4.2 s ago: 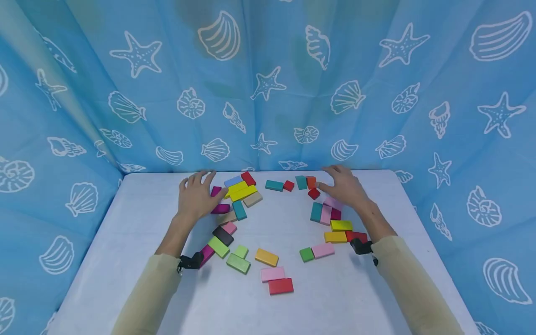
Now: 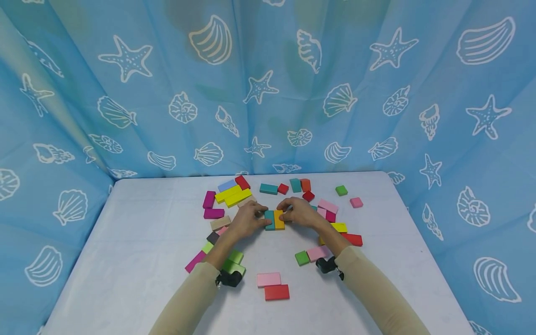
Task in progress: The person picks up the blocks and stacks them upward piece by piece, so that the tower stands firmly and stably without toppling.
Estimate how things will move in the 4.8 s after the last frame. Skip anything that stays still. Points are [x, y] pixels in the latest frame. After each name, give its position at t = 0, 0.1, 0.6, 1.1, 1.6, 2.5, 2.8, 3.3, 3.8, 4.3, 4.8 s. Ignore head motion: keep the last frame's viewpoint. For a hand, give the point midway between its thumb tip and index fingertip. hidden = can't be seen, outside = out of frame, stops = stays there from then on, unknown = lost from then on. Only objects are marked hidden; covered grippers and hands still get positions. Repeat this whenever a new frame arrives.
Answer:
beige wooden block: [245, 201] [245, 201] [246, 202] [248, 202] [249, 203] [250, 211] [254, 216] [258, 219] stops
teal rectangular block: [314, 207] [314, 207] [312, 213] [311, 218] [311, 215] [306, 215] [296, 218] [289, 219] stops
left hand: [274, 214] [274, 213] [269, 210] [253, 201] [252, 202] [256, 206] [260, 209] [264, 212] stops
right hand: [282, 212] [282, 211] [287, 208] [307, 206] [312, 211] [307, 208] [298, 210] [291, 211] stops

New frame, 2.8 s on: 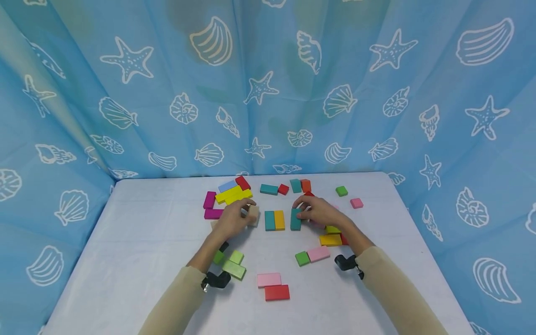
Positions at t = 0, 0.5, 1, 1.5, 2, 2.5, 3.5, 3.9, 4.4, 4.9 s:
pink rectangular block: [329, 206] [329, 206] [329, 206] [329, 206] [329, 206] [329, 206] [326, 206] [323, 206] [286, 203] [264, 204]
right hand: [298, 211] [291, 211] [290, 211] [289, 212] [290, 212] [290, 212] [328, 206] [325, 203] [290, 197] [269, 198]

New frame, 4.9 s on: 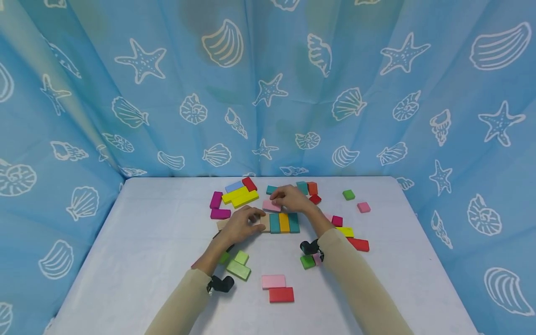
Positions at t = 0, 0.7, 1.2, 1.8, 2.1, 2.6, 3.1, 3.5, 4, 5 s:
teal rectangular block: [271, 190] [271, 190] [271, 190] [271, 190] [273, 191] [275, 192] [277, 195] [287, 199] [290, 207] [287, 209]
right hand: [276, 200] [273, 204] [273, 205] [275, 200] [282, 190] [284, 192] [285, 193] [294, 195] [297, 202] [295, 205]

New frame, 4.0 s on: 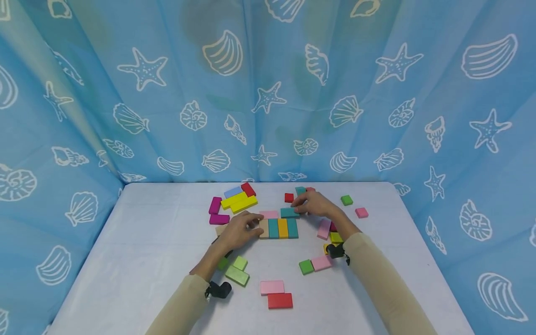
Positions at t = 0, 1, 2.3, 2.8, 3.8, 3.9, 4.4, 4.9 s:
pink rectangular block: [324, 229] [324, 229] [323, 230] [323, 228] [283, 245] [281, 246] [275, 245] [270, 243]
right hand: [296, 207] [293, 209] [324, 226] [325, 227] [288, 240] [286, 242] [282, 242] [280, 238]

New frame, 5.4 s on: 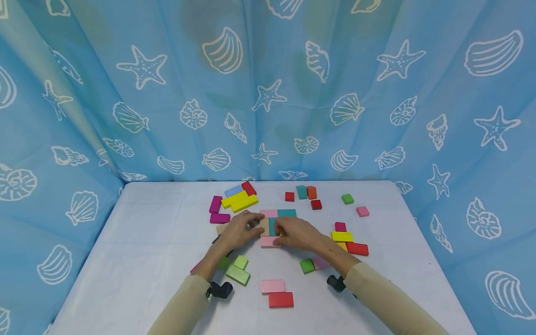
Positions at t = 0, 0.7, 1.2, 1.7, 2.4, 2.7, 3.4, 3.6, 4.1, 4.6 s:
pink rectangular block: [321, 262] [321, 262] [322, 262] [319, 255] [296, 245] [290, 243] stops
right hand: [279, 236] [311, 241] [322, 259] [320, 253] [297, 244] [294, 241] stops

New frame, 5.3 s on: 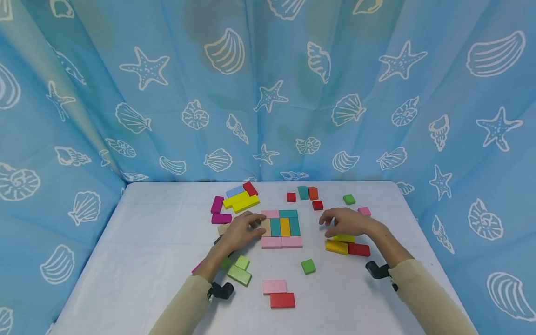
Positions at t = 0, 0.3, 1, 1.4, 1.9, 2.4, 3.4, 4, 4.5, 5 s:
bright yellow rectangular block: [344, 238] [340, 237] [340, 242] [341, 240] [336, 238] [303, 228] [291, 225] stops
right hand: [324, 229] [340, 235] [340, 238] [341, 240] [332, 234] [305, 220] [293, 216] [294, 217] [294, 217] [316, 234]

